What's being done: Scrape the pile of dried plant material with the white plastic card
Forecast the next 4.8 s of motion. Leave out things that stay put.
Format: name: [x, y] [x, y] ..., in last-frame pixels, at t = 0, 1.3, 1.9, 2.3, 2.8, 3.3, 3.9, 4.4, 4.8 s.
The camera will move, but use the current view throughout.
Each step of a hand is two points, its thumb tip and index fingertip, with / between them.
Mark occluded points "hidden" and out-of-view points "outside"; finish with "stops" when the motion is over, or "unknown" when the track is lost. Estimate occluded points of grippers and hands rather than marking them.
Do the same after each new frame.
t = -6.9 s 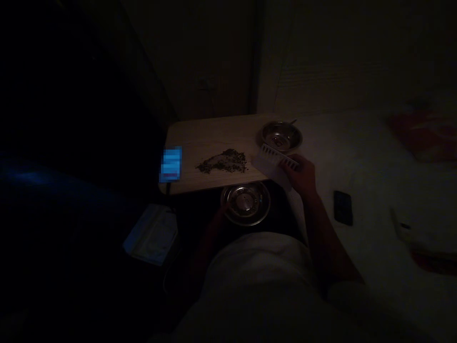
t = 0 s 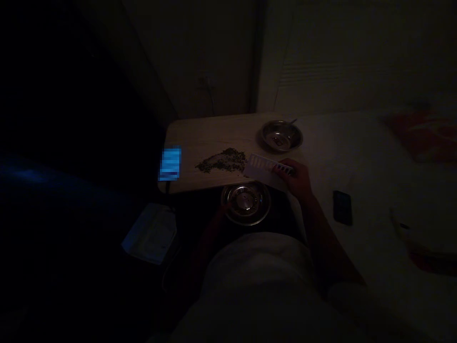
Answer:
white slotted plastic card: [268, 171] [258, 176] [257, 169] [269, 160] [270, 161] [271, 161] [276, 161] stops
left hand: [233, 201]/[234, 197] [231, 200]/[234, 199] [230, 200]/[233, 199] [229, 202]/[230, 201] [230, 210]/[226, 204] [230, 203]/[229, 200] [233, 206]/[232, 203] stops
right hand: [274, 170]/[276, 169] [267, 175]/[267, 174] [269, 169]/[267, 166] [281, 161]/[281, 160] [282, 161]/[282, 160] [283, 161]/[283, 161] [288, 160]/[289, 160] stops

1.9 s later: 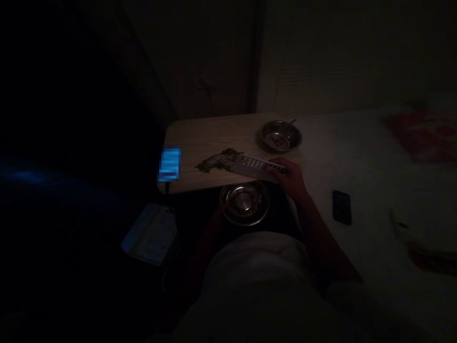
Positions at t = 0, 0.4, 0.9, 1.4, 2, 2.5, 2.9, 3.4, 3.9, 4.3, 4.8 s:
white slotted plastic card: [256, 169] [269, 160] [270, 161] [270, 161] [275, 161] [276, 160] [277, 160] [276, 164] stops
left hand: [230, 200]/[233, 199] [229, 202]/[230, 201] [230, 210]/[226, 204] [230, 203]/[229, 200] stops
right hand: [268, 169]/[267, 166] [281, 161]/[280, 160] [281, 161]/[281, 160] [282, 161]/[282, 160] [287, 159]/[288, 159] stops

